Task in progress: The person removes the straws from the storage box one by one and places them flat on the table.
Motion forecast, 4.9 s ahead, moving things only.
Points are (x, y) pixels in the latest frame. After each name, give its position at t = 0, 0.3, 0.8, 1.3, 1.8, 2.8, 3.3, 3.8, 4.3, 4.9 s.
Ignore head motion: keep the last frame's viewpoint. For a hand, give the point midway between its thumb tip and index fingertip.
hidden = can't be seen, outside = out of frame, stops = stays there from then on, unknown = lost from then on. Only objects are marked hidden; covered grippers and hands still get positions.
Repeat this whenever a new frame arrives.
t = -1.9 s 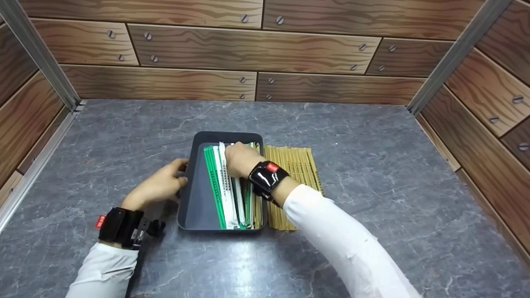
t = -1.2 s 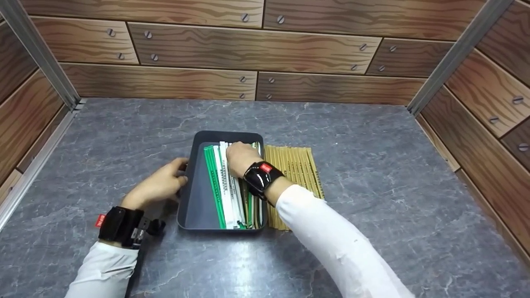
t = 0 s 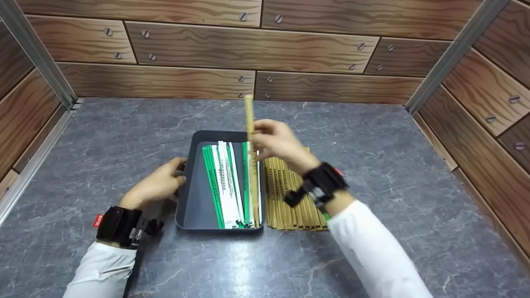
tan paper-wrapped straw: (252, 151) (303, 153) (328, 185) (327, 186) (325, 187) stops
right hand: (257, 140) (304, 140) (328, 173) (326, 174) (327, 176) (323, 164) (266, 156) (253, 162) (251, 171) (245, 164)

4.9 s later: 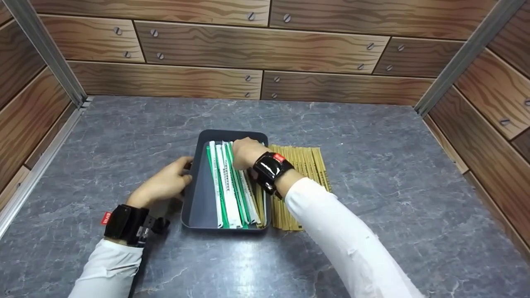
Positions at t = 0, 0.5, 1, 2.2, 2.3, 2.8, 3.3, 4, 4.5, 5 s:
tan paper-wrapped straw: hidden (252, 188) (252, 187) (325, 170) (337, 177) (337, 188) stops
right hand: (251, 164) (251, 168) (253, 167) (328, 153) (337, 157) (338, 171) (338, 173) (335, 175) (338, 172) (290, 153)

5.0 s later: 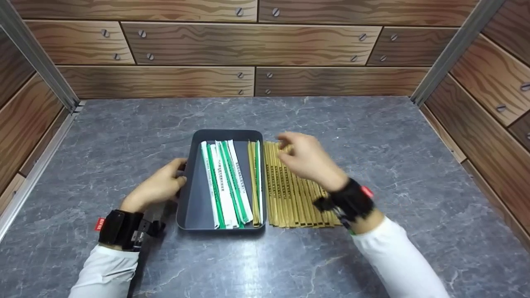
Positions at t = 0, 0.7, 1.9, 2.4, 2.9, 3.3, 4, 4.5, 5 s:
tan paper-wrapped straw: (253, 182) (252, 185) (246, 178) (251, 152) (322, 155) (340, 178) (336, 183) stops
right hand: (284, 149) (251, 155) (249, 159) (257, 133) (322, 137) (341, 163) (339, 168) (337, 169) (337, 160)

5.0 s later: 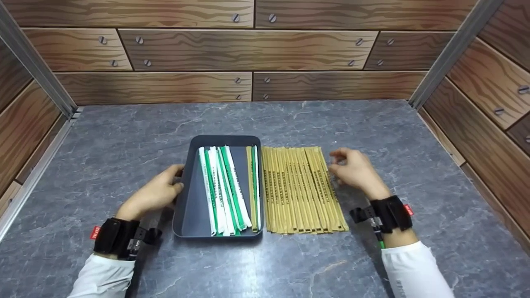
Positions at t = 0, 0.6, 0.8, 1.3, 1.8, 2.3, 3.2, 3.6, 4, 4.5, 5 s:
tan paper-wrapped straw: (251, 189) (251, 189) (251, 189) (252, 192) (248, 191) (247, 187) (281, 147) (338, 167) (343, 176) (342, 187) (340, 188)
right hand: (335, 164) (261, 156) (252, 164) (246, 168) (245, 167) (245, 168) (287, 136) (341, 151) (346, 166) (340, 177) (340, 178)

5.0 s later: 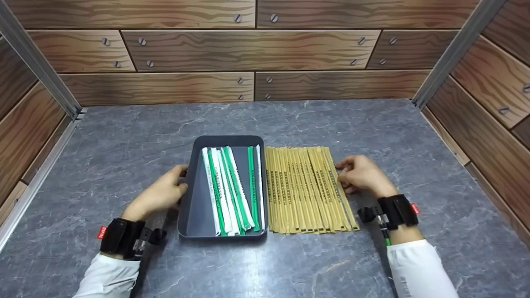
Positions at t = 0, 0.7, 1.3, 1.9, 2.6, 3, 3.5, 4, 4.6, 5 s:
white paper-wrapped straw: hidden hidden hidden hidden (227, 189) (226, 163) (323, 147) (350, 184) (344, 187) (342, 188)
right hand: (343, 177) (341, 177) (300, 153) (233, 175) (231, 180) (235, 156) (327, 140) (351, 175) stops

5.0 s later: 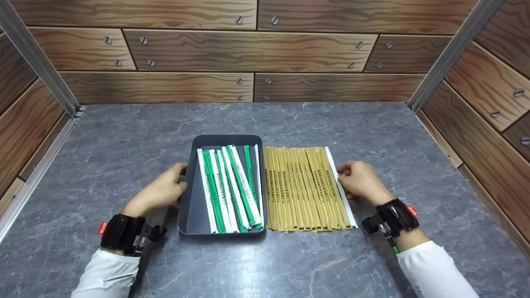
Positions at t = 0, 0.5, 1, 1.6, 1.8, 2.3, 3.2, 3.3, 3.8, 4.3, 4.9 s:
white paper-wrapped straw: hidden hidden hidden hidden hidden (218, 191) (227, 170) (243, 157) (331, 156) (351, 182) (347, 186)
right hand: (346, 178) (346, 172) (280, 149) (230, 181) (229, 184) (228, 182) (235, 165) (250, 155) (333, 152) (351, 176) (349, 180)

